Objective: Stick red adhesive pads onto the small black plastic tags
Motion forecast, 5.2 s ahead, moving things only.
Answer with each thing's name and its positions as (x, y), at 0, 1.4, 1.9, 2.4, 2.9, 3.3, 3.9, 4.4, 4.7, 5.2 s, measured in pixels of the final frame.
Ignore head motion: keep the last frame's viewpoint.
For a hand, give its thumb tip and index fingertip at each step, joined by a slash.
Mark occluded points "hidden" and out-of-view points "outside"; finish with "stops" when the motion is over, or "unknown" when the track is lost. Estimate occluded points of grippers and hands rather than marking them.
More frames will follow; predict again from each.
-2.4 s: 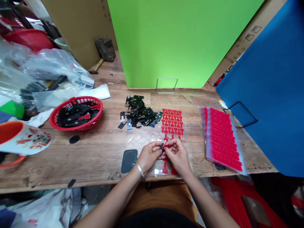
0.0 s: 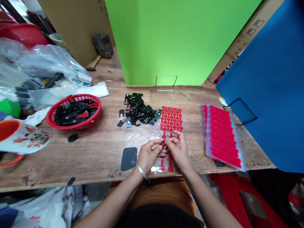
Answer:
small black plastic tag: (122, 115) hidden (130, 124) (144, 135) (152, 132) (154, 130) (156, 121) (156, 120) (159, 138) (159, 141)
red adhesive pad: hidden hidden hidden hidden hidden hidden (162, 123) (172, 124) (167, 138) (163, 142)
right hand: (167, 140)/(171, 133) (166, 143)/(164, 149) (166, 144)/(164, 149) (171, 140)/(167, 141) (165, 125)/(163, 126) (163, 125)/(162, 124) (165, 127)/(164, 128) (172, 126)/(174, 125) (166, 139)/(170, 137) (162, 142)/(164, 141)

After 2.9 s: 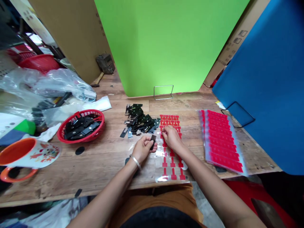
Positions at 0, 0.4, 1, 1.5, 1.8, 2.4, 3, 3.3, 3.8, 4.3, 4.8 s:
small black plastic tag: (152, 141) (154, 138) (156, 129) (156, 129) (159, 147) (159, 149) stops
red adhesive pad: hidden hidden (161, 132) (170, 132) (166, 146) (163, 150) (162, 150) (162, 150) (162, 148) stops
left hand: (156, 140)/(152, 141) (157, 134)/(153, 135) (158, 130)/(157, 129) (159, 129)/(158, 130) (162, 150)/(159, 144) (161, 154)/(160, 147) (161, 154)/(161, 148) (162, 153)/(161, 148) (162, 151)/(161, 148) stops
right hand: (164, 133)/(163, 134) (163, 133)/(162, 133) (164, 135)/(163, 136) (170, 134)/(172, 133) (165, 147)/(168, 145) (162, 151)/(164, 149) (162, 150)/(163, 148) (162, 151)/(163, 149) (164, 149)/(163, 149) (164, 147)/(165, 148) (163, 146)/(168, 138)

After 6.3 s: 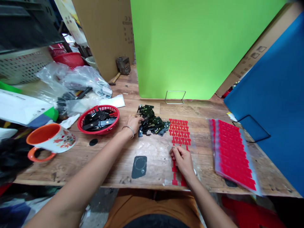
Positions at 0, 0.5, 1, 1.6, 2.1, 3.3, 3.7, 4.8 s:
small black plastic tag: hidden (144, 133) (160, 154) (163, 144) (171, 135) (171, 152) stops
red adhesive pad: hidden hidden hidden hidden (178, 136) (177, 151) stops
left hand: (141, 123)/(144, 121) (149, 135)/(146, 130) (158, 156)/(160, 153) (164, 146)/(162, 147) (174, 136)/(171, 136) (175, 157)/(173, 151) stops
right hand: (174, 148)/(171, 154) (171, 153)/(169, 154) (166, 153)/(164, 154) (181, 140)/(178, 139) (180, 138)/(178, 136) (176, 152)/(179, 151) stops

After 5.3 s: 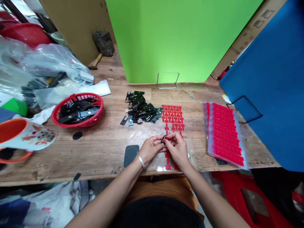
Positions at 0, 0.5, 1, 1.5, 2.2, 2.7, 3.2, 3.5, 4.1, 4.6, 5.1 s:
small black plastic tag: (163, 139) (164, 140) (164, 140) (164, 140) (164, 140) (125, 117) hidden hidden hidden hidden hidden
red adhesive pad: (167, 139) (166, 138) (166, 137) (166, 138) (165, 139) (129, 116) (93, 105) (93, 105) hidden hidden hidden
left hand: (168, 145)/(166, 139) (168, 142)/(166, 139) (168, 143)/(166, 140) (168, 143)/(166, 140) (169, 143)/(167, 141) (126, 121)/(127, 114) (125, 116)/(127, 114) (128, 112)/(129, 110) (150, 142)/(154, 145) (154, 145)/(161, 144) (149, 145)/(151, 143)
right hand: (166, 140)/(168, 139) (169, 140)/(168, 140) (168, 138)/(169, 138) (168, 137)/(169, 139) (166, 137)/(167, 138) (168, 136)/(166, 138) (166, 137)/(166, 138) (167, 137)/(166, 138) (163, 142)/(158, 140) (158, 149)/(160, 146) (160, 150)/(158, 147)

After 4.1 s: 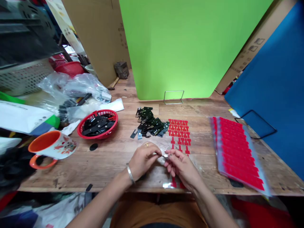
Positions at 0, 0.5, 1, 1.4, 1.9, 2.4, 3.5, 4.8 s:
small black plastic tag: (161, 155) (162, 155) (158, 155) (158, 153) (175, 138) (177, 136) (172, 160) (171, 160)
red adhesive pad: hidden hidden hidden hidden hidden (184, 137) (177, 158) (175, 159)
left hand: (159, 155)/(162, 158) (162, 157)/(169, 157) (157, 158)/(159, 156) (158, 155)/(159, 156) (176, 140)/(175, 140) (179, 138)/(178, 137) (175, 167)/(174, 159) (176, 166)/(175, 158)
right hand: (171, 155)/(166, 153) (166, 162)/(168, 160) (168, 163)/(166, 161) (186, 148)/(184, 147) (186, 139)/(185, 139) (186, 139)/(183, 140) (175, 160)/(179, 158) (174, 160)/(176, 160)

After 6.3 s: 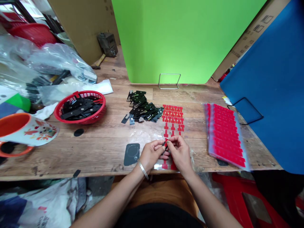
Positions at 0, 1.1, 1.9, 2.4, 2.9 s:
small black plastic tag: (125, 118) (125, 118) (121, 117) (155, 131) (177, 122)
left hand: (169, 147)/(168, 143) (110, 113)/(109, 109) (122, 122)/(121, 118) (159, 131)/(157, 132) (180, 123)/(180, 124)
right hand: (169, 142)/(171, 140) (170, 139)/(167, 146) (169, 140)/(167, 146) (185, 133)/(182, 133) (186, 126)/(184, 126)

